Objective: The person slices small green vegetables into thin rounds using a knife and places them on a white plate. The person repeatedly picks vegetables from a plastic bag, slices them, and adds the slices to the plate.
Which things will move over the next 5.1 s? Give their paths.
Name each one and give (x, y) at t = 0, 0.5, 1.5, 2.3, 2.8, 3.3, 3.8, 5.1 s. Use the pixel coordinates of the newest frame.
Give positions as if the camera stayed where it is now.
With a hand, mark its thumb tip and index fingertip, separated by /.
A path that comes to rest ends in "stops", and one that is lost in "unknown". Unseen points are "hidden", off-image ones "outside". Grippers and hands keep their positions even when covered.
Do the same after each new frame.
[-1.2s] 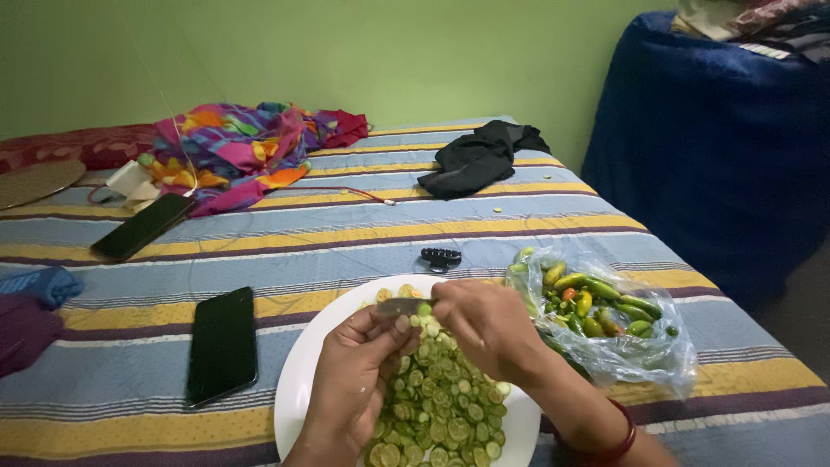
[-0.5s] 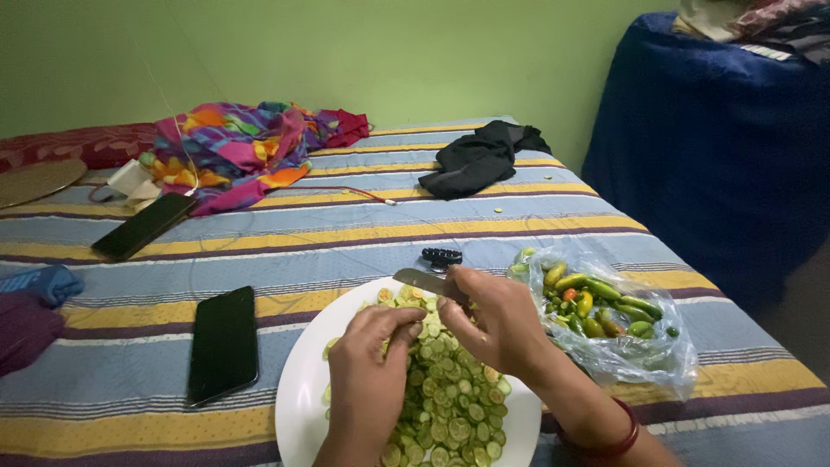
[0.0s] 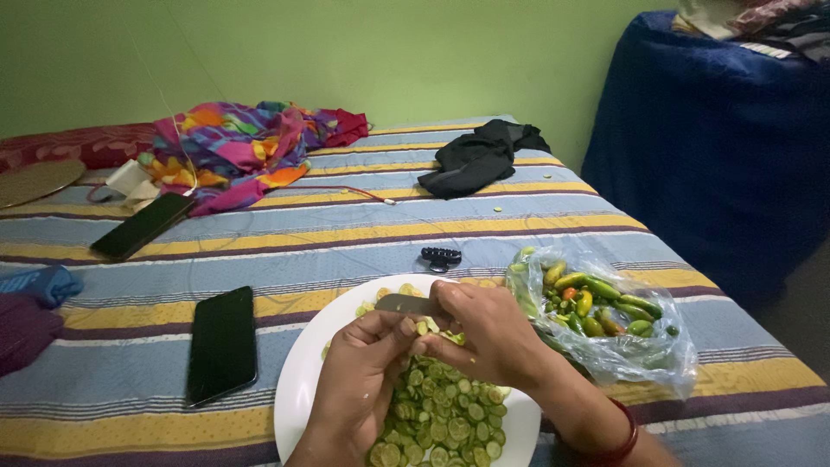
small kitchen knife: (420, 306) (417, 316) (411, 326) (427, 304) (434, 337) (531, 232) (627, 261) (457, 267)
left hand: (408, 322)/(420, 321) (412, 325)/(426, 321) (412, 330)/(421, 326) (378, 304)/(388, 304) (406, 315)/(413, 322) (461, 368)/(448, 365) outside/(486, 376) (424, 334)/(420, 297)
right hand: (421, 344)/(447, 314) (418, 346)/(441, 317) (416, 343)/(448, 329) (430, 315)/(435, 300) (439, 335)/(426, 315) (534, 262)/(538, 256) (636, 299)/(646, 291) (435, 313)/(457, 299)

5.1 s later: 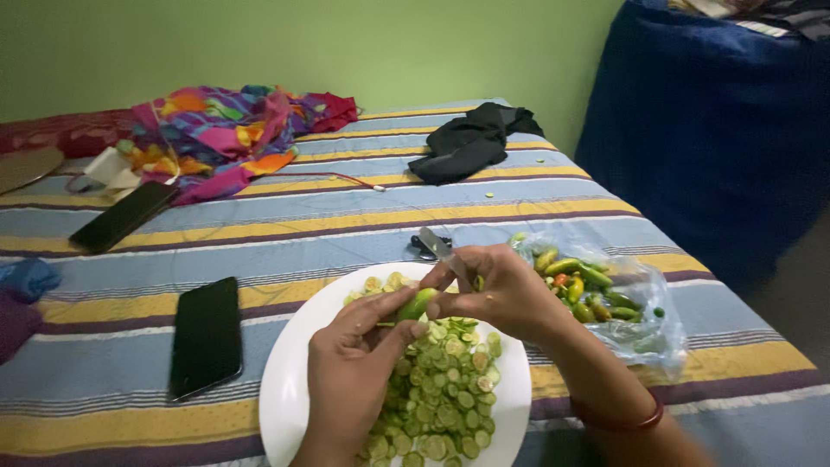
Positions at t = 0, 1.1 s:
small kitchen knife: (449, 257) (424, 299)
left hand: (416, 326)/(411, 288) (397, 304)/(421, 315)
right hand: (427, 304)/(449, 290) (422, 335)/(446, 305)

